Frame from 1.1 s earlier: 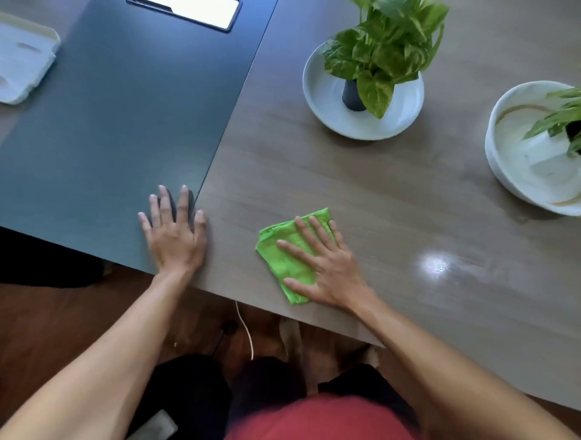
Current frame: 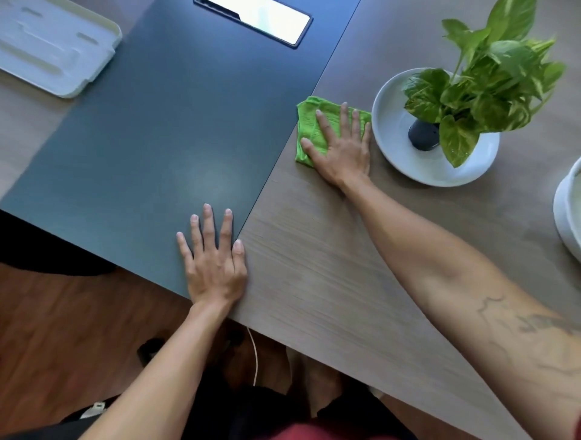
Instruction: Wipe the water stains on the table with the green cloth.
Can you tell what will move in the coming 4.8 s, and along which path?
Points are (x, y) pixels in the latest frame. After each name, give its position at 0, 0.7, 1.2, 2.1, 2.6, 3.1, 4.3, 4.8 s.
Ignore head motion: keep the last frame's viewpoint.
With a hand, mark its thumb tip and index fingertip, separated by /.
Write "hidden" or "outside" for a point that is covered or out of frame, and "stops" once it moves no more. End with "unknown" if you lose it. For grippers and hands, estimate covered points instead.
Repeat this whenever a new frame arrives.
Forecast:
green cloth: (330, 132) (397, 263) (544, 351) outside outside outside (421, 253) (419, 254)
left hand: (234, 243)/(222, 214) (321, 251)/(300, 219) (460, 289)/(440, 249) (515, 309)/(501, 267) (517, 309)/(503, 268) (519, 309)/(503, 268) (375, 245)/(348, 210) (444, 262)/(426, 223)
right hand: (306, 141)/(321, 113) (374, 271)/(393, 237) (514, 346)/(546, 321) outside outside outside (397, 256)/(416, 226) (492, 284)/(504, 261)

